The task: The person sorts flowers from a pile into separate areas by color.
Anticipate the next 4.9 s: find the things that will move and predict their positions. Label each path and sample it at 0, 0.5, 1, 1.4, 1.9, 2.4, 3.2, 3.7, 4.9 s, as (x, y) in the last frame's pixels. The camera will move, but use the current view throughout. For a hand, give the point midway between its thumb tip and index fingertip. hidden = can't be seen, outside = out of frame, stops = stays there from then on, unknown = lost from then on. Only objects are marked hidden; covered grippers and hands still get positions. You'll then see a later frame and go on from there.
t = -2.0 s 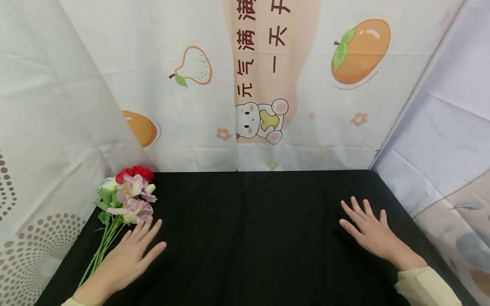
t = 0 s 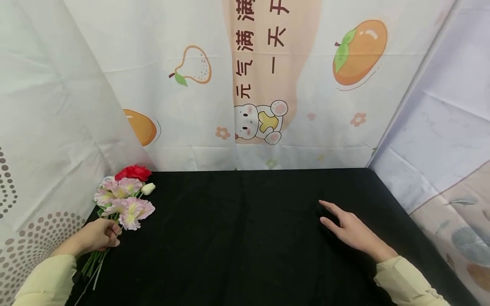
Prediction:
pink iris flower: (122, 223) (128, 214) (166, 194) (186, 173) (221, 173) (242, 180) (251, 179) (262, 178) (339, 177)
left hand: (119, 241) (133, 225) (175, 196) (194, 174) (229, 172) (250, 175) (261, 175) (263, 179) (180, 203)
right hand: (326, 211) (328, 208) (322, 209) (307, 208) (269, 208) (254, 218) (257, 218) (268, 217) (353, 215)

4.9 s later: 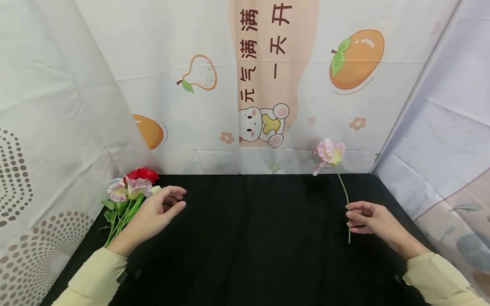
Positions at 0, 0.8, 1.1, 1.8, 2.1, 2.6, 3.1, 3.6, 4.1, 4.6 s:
pink iris flower: (339, 177) (364, 180) (367, 188) (358, 186) (359, 186) (356, 189) stops
white rose: (113, 214) (113, 214) (113, 214) (113, 214) (113, 214) (125, 205) (123, 204) (122, 203) (117, 191) (138, 174)
left hand: (188, 200) (127, 223) (116, 229) (120, 233) stops
right hand: (353, 213) (379, 214) (381, 219) (373, 216) (375, 214) (375, 216) (377, 214) (377, 214) (376, 211) (365, 206)

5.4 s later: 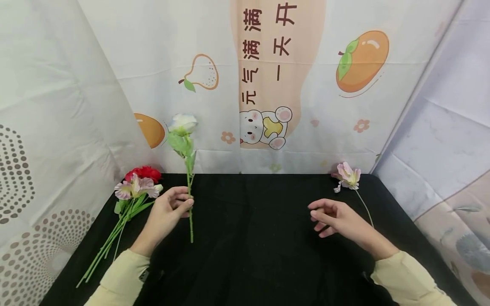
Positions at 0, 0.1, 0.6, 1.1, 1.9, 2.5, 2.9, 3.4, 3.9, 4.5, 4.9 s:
white rose: (188, 168) (195, 168) (236, 168) (258, 169) (261, 174) (273, 176) (293, 181) (313, 190) (321, 193) (319, 200) (319, 204)
left hand: (195, 197) (203, 196) (242, 197) (263, 201) (270, 197) (264, 196) (237, 203) (198, 209) (164, 212) (138, 217) (126, 222)
right hand: (317, 212) (310, 213) (272, 224) (262, 237) (267, 235) (277, 229) (302, 231) (325, 232) (333, 232) stops

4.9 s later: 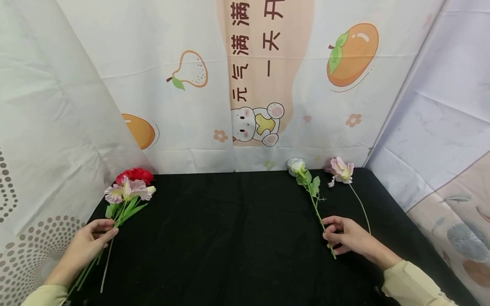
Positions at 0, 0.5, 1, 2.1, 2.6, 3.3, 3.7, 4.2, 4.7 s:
left hand: (117, 226) (114, 231) (107, 236) (107, 244) stops

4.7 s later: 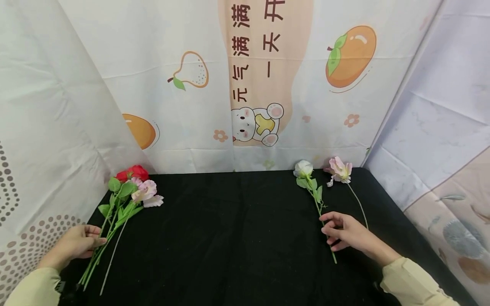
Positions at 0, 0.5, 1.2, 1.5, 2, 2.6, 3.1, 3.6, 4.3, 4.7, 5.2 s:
red rose: (111, 209) (99, 196) (123, 181) (133, 180) (153, 177) (169, 174) (182, 174) (200, 168) (222, 168) (230, 166) (239, 165)
left hand: (104, 240) (100, 225) (128, 217) (139, 214) (159, 209) (176, 206) (190, 204) (209, 198) (232, 198) (241, 196) (250, 198)
right hand: (327, 227) (326, 226) (325, 226) (325, 225) (319, 225) (316, 225) (309, 225) (293, 226) (261, 236) (251, 235) (247, 241)

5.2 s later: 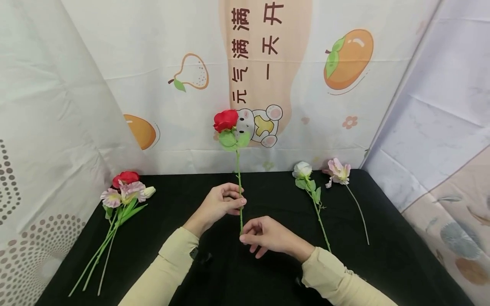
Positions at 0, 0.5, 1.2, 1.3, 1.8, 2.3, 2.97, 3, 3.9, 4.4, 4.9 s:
red rose: (238, 166) (244, 171) (246, 179) (247, 184) (251, 187) (254, 194) (259, 202) (259, 202) (269, 204) (267, 205) (268, 209)
left hand: (249, 198) (250, 186) (252, 189) (253, 191) (257, 196) (260, 199) (264, 205) (264, 205) (271, 206) stops
right hand: (245, 240) (248, 246) (249, 237) (249, 239) (253, 237) (254, 239) (260, 244) (260, 244) (271, 241) (274, 236) (274, 236)

